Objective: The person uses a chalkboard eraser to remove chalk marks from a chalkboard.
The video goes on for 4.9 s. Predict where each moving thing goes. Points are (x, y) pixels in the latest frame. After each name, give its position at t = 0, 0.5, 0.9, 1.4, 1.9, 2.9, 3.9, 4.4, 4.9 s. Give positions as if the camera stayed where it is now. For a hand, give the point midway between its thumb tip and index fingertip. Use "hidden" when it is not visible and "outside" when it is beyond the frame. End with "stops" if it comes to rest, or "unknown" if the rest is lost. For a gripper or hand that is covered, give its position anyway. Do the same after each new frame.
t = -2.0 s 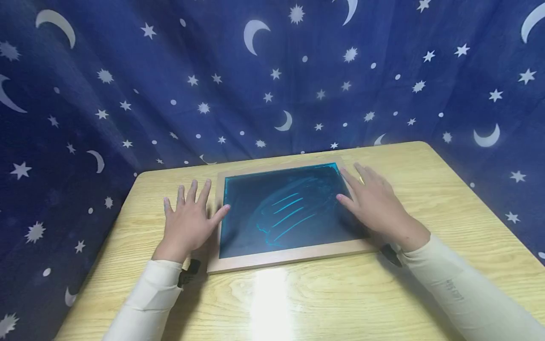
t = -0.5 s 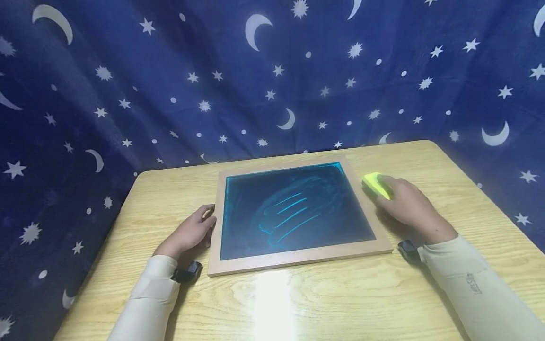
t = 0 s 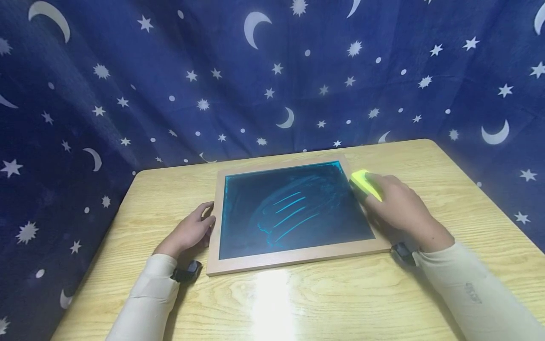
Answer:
yellow chalkboard eraser: (367, 186) (343, 200) (336, 206) (335, 208) (335, 208) (327, 210) (313, 223) (309, 228) (315, 221)
right hand: (368, 183) (348, 199) (340, 208) (338, 211) (336, 215) (327, 218) (314, 230) (310, 236) (315, 228)

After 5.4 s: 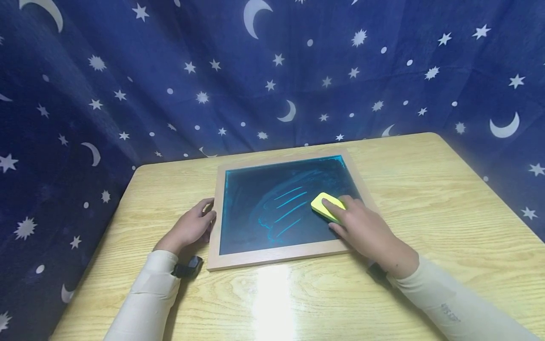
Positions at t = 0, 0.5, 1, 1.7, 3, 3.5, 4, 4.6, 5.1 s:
yellow chalkboard eraser: (328, 207) (337, 203) (330, 205) (314, 216) (303, 226) (315, 216) (333, 204) (330, 205) (316, 214)
right hand: (328, 216) (339, 211) (331, 214) (315, 223) (305, 234) (317, 222) (335, 212) (332, 214) (318, 222)

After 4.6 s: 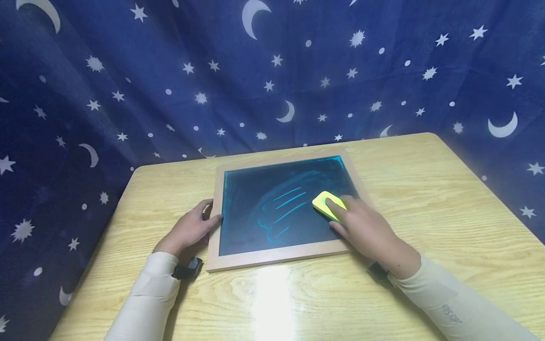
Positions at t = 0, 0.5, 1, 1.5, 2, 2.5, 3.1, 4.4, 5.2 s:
yellow chalkboard eraser: (329, 206) (316, 214) (301, 223) (288, 233) (288, 232) (303, 220) (326, 208) (318, 202) (291, 211)
right hand: (331, 215) (317, 222) (302, 232) (290, 243) (291, 241) (306, 229) (329, 218) (321, 210) (294, 220)

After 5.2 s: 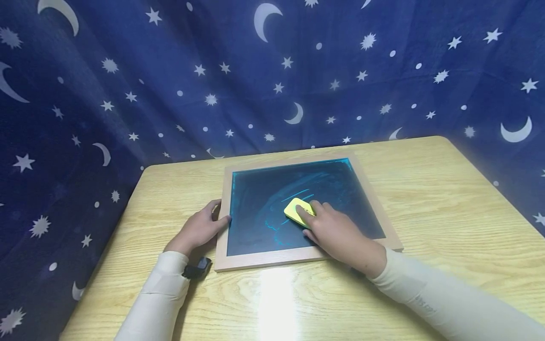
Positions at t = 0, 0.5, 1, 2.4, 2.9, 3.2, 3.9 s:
yellow chalkboard eraser: (300, 212) (287, 224) (291, 220) (343, 202) (333, 203) (319, 208) (293, 224)
right hand: (302, 222) (290, 234) (294, 229) (345, 212) (335, 214) (320, 218) (296, 234)

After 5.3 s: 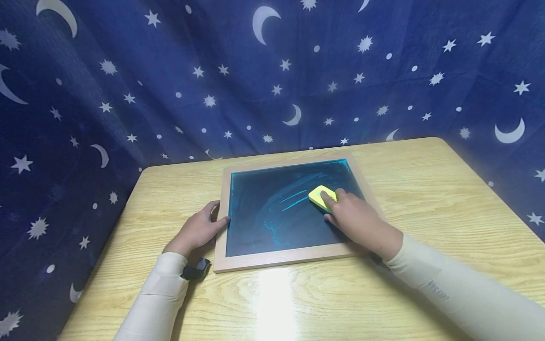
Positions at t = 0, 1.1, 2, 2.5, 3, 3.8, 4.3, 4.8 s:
yellow chalkboard eraser: (324, 198) (330, 193) (314, 194) (307, 197) (293, 206) (291, 207) (313, 197) (331, 193)
right hand: (327, 207) (332, 202) (316, 203) (309, 207) (294, 216) (294, 216) (316, 205) (334, 202)

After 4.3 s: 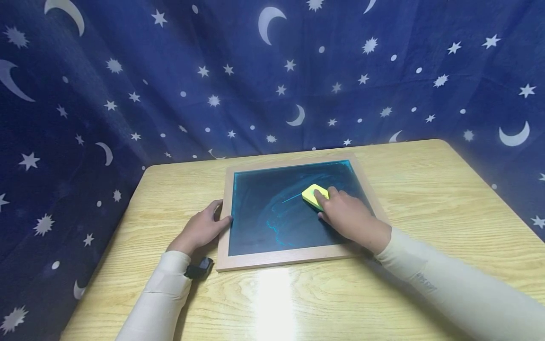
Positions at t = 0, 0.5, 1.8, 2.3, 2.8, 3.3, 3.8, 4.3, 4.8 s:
yellow chalkboard eraser: (317, 197) (334, 194) (292, 203) (303, 199) (325, 192) (332, 188) (319, 186) (299, 194) (286, 204)
right hand: (319, 205) (337, 202) (295, 212) (305, 207) (328, 199) (335, 196) (322, 195) (301, 202) (288, 213)

